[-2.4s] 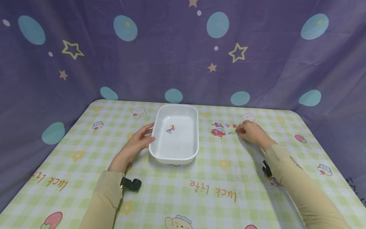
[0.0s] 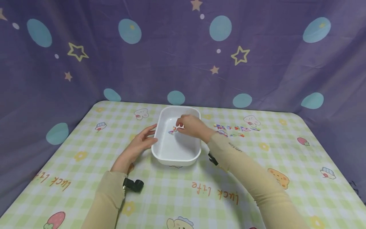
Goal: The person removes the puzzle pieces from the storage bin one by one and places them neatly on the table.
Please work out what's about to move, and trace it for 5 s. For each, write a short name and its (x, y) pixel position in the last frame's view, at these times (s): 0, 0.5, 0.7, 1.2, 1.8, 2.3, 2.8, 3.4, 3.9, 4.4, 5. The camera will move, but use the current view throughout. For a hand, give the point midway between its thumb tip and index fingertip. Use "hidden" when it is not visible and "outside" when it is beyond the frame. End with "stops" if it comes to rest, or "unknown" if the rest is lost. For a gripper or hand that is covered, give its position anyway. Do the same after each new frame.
small purple puzzle piece: (171, 132) (171, 132) (171, 132) (172, 133) (173, 136) (179, 131) (190, 126) (213, 122) (230, 127) (239, 134) (247, 135)
right hand: (173, 128) (167, 133) (168, 134) (167, 136) (169, 138) (174, 134) (185, 126) (208, 123) (227, 128) (236, 132) (243, 134)

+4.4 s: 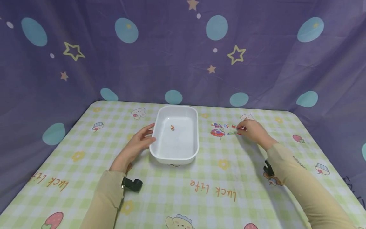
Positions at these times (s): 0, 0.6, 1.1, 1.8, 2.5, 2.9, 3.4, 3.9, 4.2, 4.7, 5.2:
small purple puzzle piece: (236, 132) (244, 133) stops
right hand: (233, 130) (240, 133) (239, 133) (239, 127) (198, 117) (180, 119) (171, 127) (168, 130) (168, 131) stops

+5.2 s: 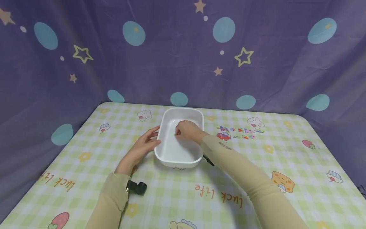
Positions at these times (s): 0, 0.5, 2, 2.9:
small orange-red puzzle piece: (176, 135) (178, 133) (220, 127) (254, 134)
right hand: (172, 136) (174, 135) (215, 127) (247, 135)

